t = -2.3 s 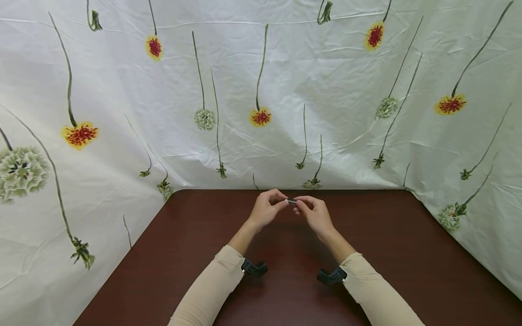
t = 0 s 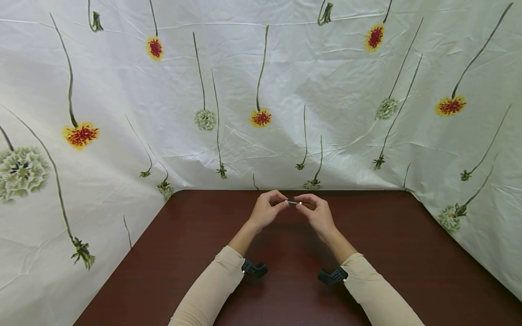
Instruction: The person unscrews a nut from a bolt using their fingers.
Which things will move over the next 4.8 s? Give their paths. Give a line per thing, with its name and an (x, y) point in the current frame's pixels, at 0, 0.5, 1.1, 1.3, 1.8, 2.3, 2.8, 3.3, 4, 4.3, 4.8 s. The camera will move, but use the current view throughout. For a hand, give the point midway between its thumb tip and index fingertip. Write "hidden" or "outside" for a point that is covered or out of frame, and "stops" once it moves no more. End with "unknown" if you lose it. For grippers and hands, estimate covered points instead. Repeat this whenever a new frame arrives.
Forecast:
silver metal bolt: (292, 203) (292, 203) (293, 203) (292, 203) (292, 203) (293, 203) (293, 203) (292, 203) (292, 204) (291, 207) (288, 218)
small metal nut: (299, 204) (298, 204) (299, 204) (298, 205) (298, 204) (299, 203) (300, 203) (298, 204) (300, 205) (301, 207) (304, 217)
left hand: (278, 202) (278, 202) (278, 202) (278, 202) (278, 202) (278, 202) (278, 203) (278, 202) (276, 203) (276, 207) (274, 218)
right hand: (285, 201) (286, 202) (287, 199) (287, 200) (286, 201) (287, 199) (287, 201) (286, 202) (290, 203) (291, 206) (293, 216)

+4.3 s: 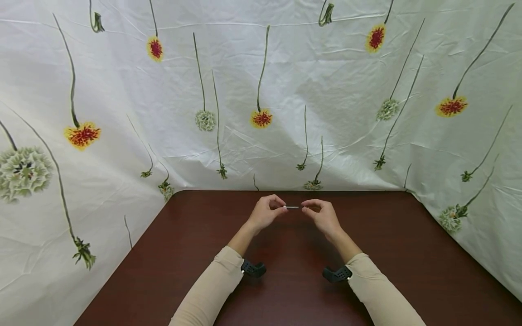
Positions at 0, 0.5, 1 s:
silver metal bolt: (291, 207) (289, 219) (285, 225)
small metal nut: (301, 207) (304, 218) (307, 226)
left hand: (276, 207) (274, 219) (271, 223)
right hand: (291, 207) (293, 216) (296, 225)

